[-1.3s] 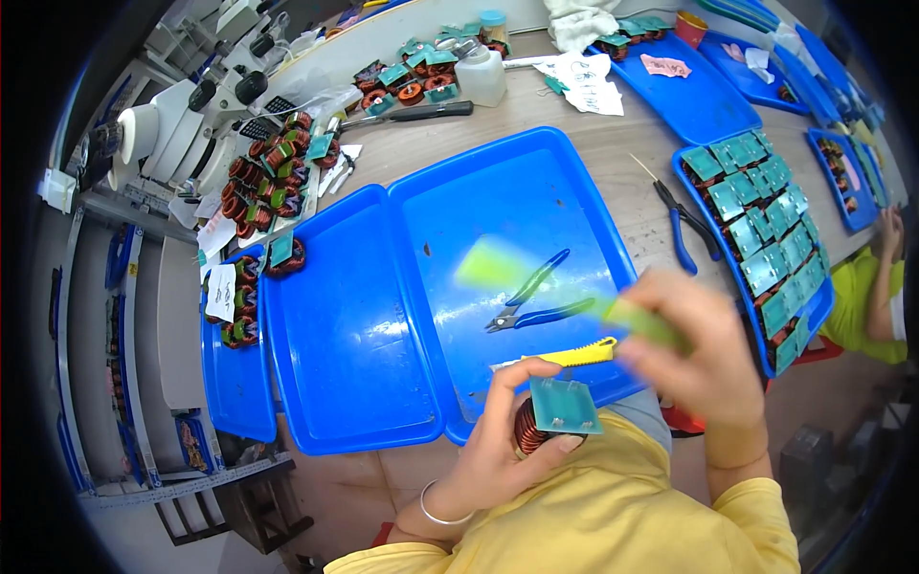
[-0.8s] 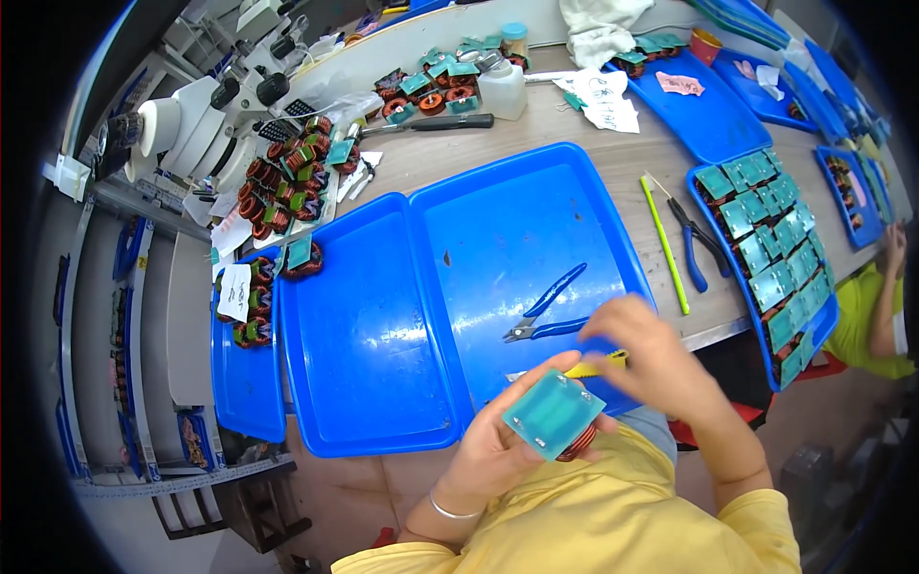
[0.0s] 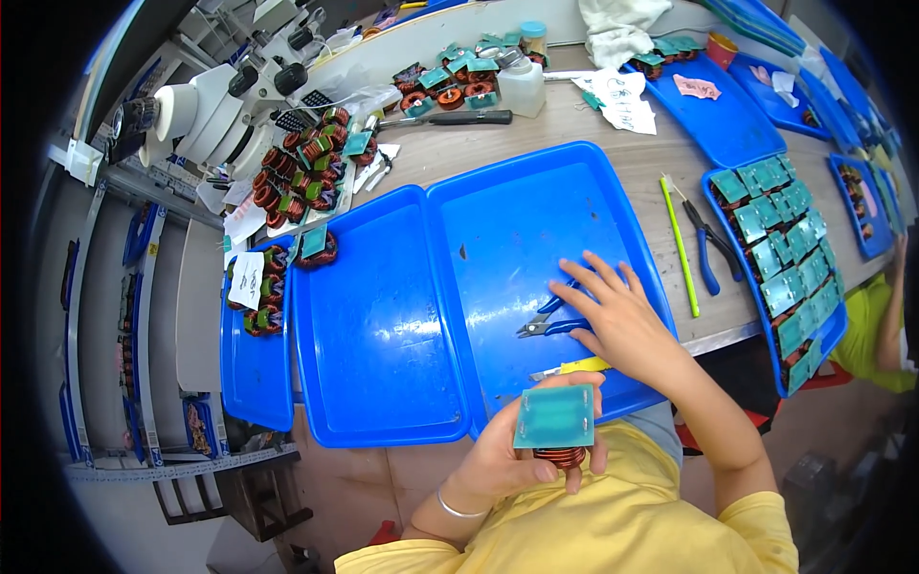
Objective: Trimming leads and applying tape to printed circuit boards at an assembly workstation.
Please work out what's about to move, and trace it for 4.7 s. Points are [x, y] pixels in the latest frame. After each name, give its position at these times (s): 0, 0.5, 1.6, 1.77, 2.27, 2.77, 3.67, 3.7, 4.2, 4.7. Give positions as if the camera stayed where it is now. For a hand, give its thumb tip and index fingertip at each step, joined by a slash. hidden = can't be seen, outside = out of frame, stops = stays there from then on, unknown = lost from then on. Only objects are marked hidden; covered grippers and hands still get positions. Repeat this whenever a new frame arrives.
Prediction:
copper coil with green circuit board: [556, 423] [551, 413] [637, 404] [638, 414] [633, 426] [624, 430] [611, 454] [611, 457] [618, 470] [616, 431]
blue flush cutters: [553, 319] [637, 298] [763, 387] [779, 383] [736, 420] [719, 430] [707, 423] [708, 423] [711, 428] [704, 412]
left hand: [552, 472]/[590, 372] [535, 444]/[575, 375] [642, 435]/[647, 365] [629, 440]/[659, 373] [627, 463]/[658, 386] [603, 456]/[654, 391] [623, 500]/[624, 407] [622, 495]/[622, 408] [627, 493]/[634, 420] [634, 467]/[625, 382]
right hand: [577, 332]/[562, 291] [635, 336]/[615, 296] [704, 433]/[696, 346] [738, 418]/[709, 348] [691, 452]/[699, 386] [681, 465]/[693, 403] [670, 460]/[700, 399] [670, 461]/[701, 399] [674, 468]/[706, 403] [671, 444]/[697, 387]

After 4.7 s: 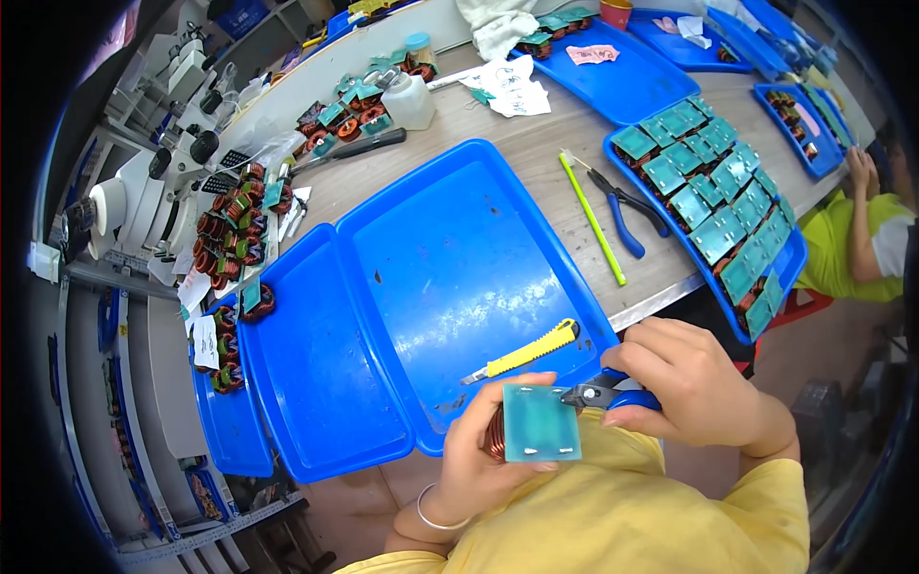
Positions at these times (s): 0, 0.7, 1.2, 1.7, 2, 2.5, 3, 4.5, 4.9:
copper coil with green circuit board: [537, 423] [510, 400] [449, 391] [475, 409] [493, 417] [488, 411] [499, 397] [486, 386] [501, 399]
blue flush cutters: [609, 393] [525, 306] [516, 293] stops
yellow utility knife: [527, 352] [527, 352] [503, 340] [537, 446] [543, 450] [546, 442] [558, 429] hidden hidden
left hand: [568, 456]/[535, 373] [510, 415]/[529, 357] [453, 415]/[443, 376] [507, 471]/[467, 395] [536, 464]/[490, 402] [532, 446]/[491, 395] [535, 426]/[494, 380] [518, 405]/[485, 373] [528, 424]/[496, 382]
right hand: [600, 427]/[618, 363] [527, 326]/[528, 290] [518, 356]/[514, 335] [556, 459]/[517, 439] [558, 464]/[519, 443] [563, 459]/[522, 441] [571, 439]/[533, 423] [558, 429]/[518, 406] [568, 446]/[524, 427]

